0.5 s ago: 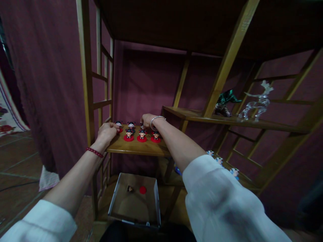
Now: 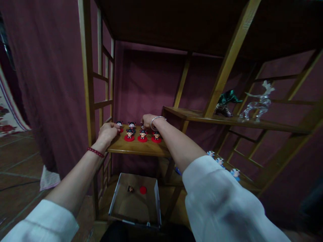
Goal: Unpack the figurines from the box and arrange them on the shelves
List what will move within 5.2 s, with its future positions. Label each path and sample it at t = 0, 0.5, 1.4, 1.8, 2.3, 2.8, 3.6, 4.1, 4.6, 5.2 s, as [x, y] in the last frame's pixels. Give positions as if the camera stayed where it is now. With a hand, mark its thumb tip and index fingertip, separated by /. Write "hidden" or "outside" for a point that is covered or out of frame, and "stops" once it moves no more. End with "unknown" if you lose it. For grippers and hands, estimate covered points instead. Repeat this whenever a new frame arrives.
black-haired figurine on red base: [129, 135] [129, 135] [130, 134] [129, 135] [127, 134] [120, 132] [118, 134] stops
left hand: [118, 129]/[119, 128] [121, 128]/[121, 127] [133, 136]/[129, 131] [132, 135]/[128, 133] [131, 135]/[129, 131] [126, 131]/[124, 128] [123, 134]/[125, 130] [120, 134]/[121, 128] [108, 140]/[112, 133] [108, 141]/[112, 135]
right hand: [145, 131]/[142, 126] [137, 119]/[133, 116] [152, 145]/[147, 145] [153, 145]/[148, 145] [154, 145]/[148, 145] [154, 144]/[148, 145] [154, 144]/[148, 145] [153, 144]/[148, 144] [145, 137]/[141, 130] [144, 134]/[141, 129]

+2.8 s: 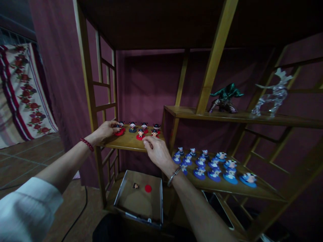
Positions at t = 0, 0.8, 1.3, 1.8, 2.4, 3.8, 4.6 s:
black-haired figurine on red base: [141, 134] [141, 134] [141, 134] [141, 133] [141, 133] [128, 133] [128, 133]
left hand: [123, 130]/[123, 127] [121, 133]/[123, 129] [119, 132]/[121, 127] [108, 137]/[112, 132] [108, 138]/[113, 133] [109, 139]/[114, 136] [109, 139]/[114, 137]
right hand: [146, 141]/[142, 142] [146, 141]/[142, 142] [146, 141]/[142, 142] [140, 135]/[138, 129] [140, 133]/[139, 128] [126, 131]/[129, 129] [146, 130]/[146, 126]

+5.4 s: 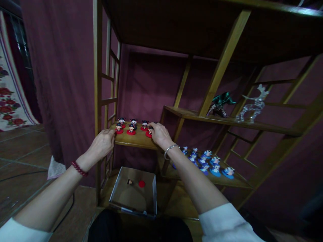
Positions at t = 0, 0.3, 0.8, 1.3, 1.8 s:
black-haired figurine on red base: [150, 132] [144, 131] stops
right hand: [151, 130]/[147, 126] [145, 129]/[141, 125] [143, 131]/[140, 124] [145, 132]/[142, 123] [154, 140]/[148, 132]

